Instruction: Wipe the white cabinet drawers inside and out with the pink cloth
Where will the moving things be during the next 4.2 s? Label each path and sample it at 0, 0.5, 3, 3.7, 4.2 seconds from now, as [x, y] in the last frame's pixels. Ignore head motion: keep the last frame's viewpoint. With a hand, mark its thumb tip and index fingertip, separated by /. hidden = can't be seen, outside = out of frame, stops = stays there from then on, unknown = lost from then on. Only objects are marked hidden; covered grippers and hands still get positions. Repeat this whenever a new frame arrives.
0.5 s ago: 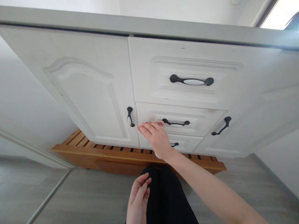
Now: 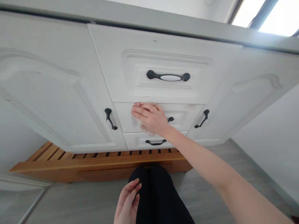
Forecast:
pink and red cloth: [146, 113] [192, 116] [193, 146] [202, 184] [184, 182]
white drawer with black handle: [156, 141] [156, 141] [156, 141] [158, 139] [159, 154]
left hand: [135, 187]/[135, 182] [141, 186]/[140, 181] [147, 190]/[145, 186] [157, 144]/[154, 142] [154, 162]/[155, 160]
right hand: [141, 118]/[132, 112] [189, 117]/[190, 107] [194, 143]/[187, 145] [204, 178]/[195, 165] [187, 173]/[182, 161]

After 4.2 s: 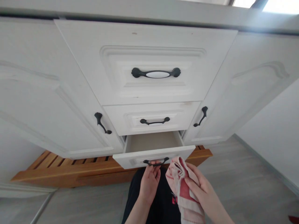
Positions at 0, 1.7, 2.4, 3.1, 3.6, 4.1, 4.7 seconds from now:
pink and red cloth: [183, 188] [132, 148] [129, 184] [136, 137] hidden hidden [173, 145]
white drawer with black handle: [156, 158] [156, 193] stops
left hand: [153, 166]/[153, 164] [157, 204]/[157, 202] [157, 205]/[155, 201] [155, 216]/[155, 200] [154, 210]/[155, 201] stops
right hand: [186, 178]/[181, 164] [131, 141]/[126, 137] [136, 184]/[130, 188] [137, 137]/[131, 138] unknown

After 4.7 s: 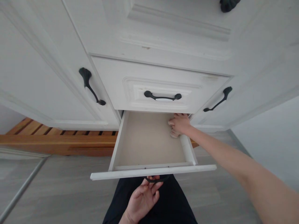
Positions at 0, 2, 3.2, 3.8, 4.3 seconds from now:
pink and red cloth: [173, 128] hidden [138, 152] [142, 123] [146, 119]

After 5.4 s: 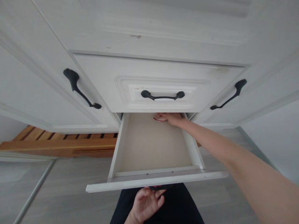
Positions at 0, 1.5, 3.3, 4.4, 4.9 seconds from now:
pink and red cloth: [160, 118] hidden [134, 166] [187, 160] [200, 160]
left hand: [151, 192]/[152, 187] [150, 193]/[149, 189] [151, 191]/[148, 193] [149, 190]/[147, 190] [149, 192]/[148, 187]

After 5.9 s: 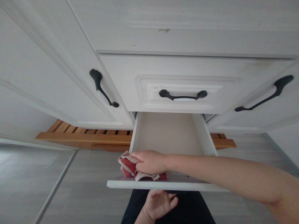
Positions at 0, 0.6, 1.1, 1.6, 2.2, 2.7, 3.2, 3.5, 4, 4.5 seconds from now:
pink and red cloth: [135, 169] [122, 191] [193, 193] [241, 186] [241, 196] [206, 146] [191, 123] [156, 117] [138, 123] [151, 131]
white drawer with black handle: [175, 186] [175, 186] [175, 186] [175, 186] [173, 177] [173, 140] [169, 123] stops
left hand: [163, 192]/[166, 189] [161, 191]/[160, 194] [163, 190]/[169, 187] [163, 190]/[165, 187] [161, 179]/[167, 181] [159, 163]/[166, 159] [156, 171]/[165, 164] stops
right hand: [139, 169]/[132, 168] [140, 185]/[126, 199] [206, 199]/[207, 214] [260, 204]/[247, 205] [241, 206]/[235, 192] [200, 156]/[200, 141] [183, 131]/[188, 116] [155, 127]/[148, 116] [137, 132]/[131, 127] [148, 137]/[143, 133]

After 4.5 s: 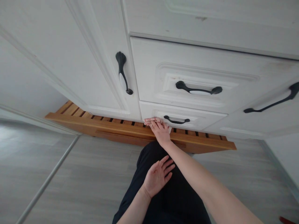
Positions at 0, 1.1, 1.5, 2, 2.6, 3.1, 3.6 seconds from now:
pink and red cloth: [156, 124] [182, 117] [163, 109] [211, 117] [203, 125] [180, 117] [164, 125]
left hand: [159, 162]/[168, 157] [163, 162]/[171, 158] [162, 162]/[170, 158] [163, 163]/[172, 158] [163, 163]/[172, 158] [163, 162]/[171, 159] [163, 164]/[171, 162]
right hand: [154, 128]/[149, 125] [177, 125]/[174, 121] [161, 116]/[152, 111] [206, 121]/[203, 120] [198, 131]/[197, 121] [175, 123]/[172, 117] [155, 127]/[152, 122]

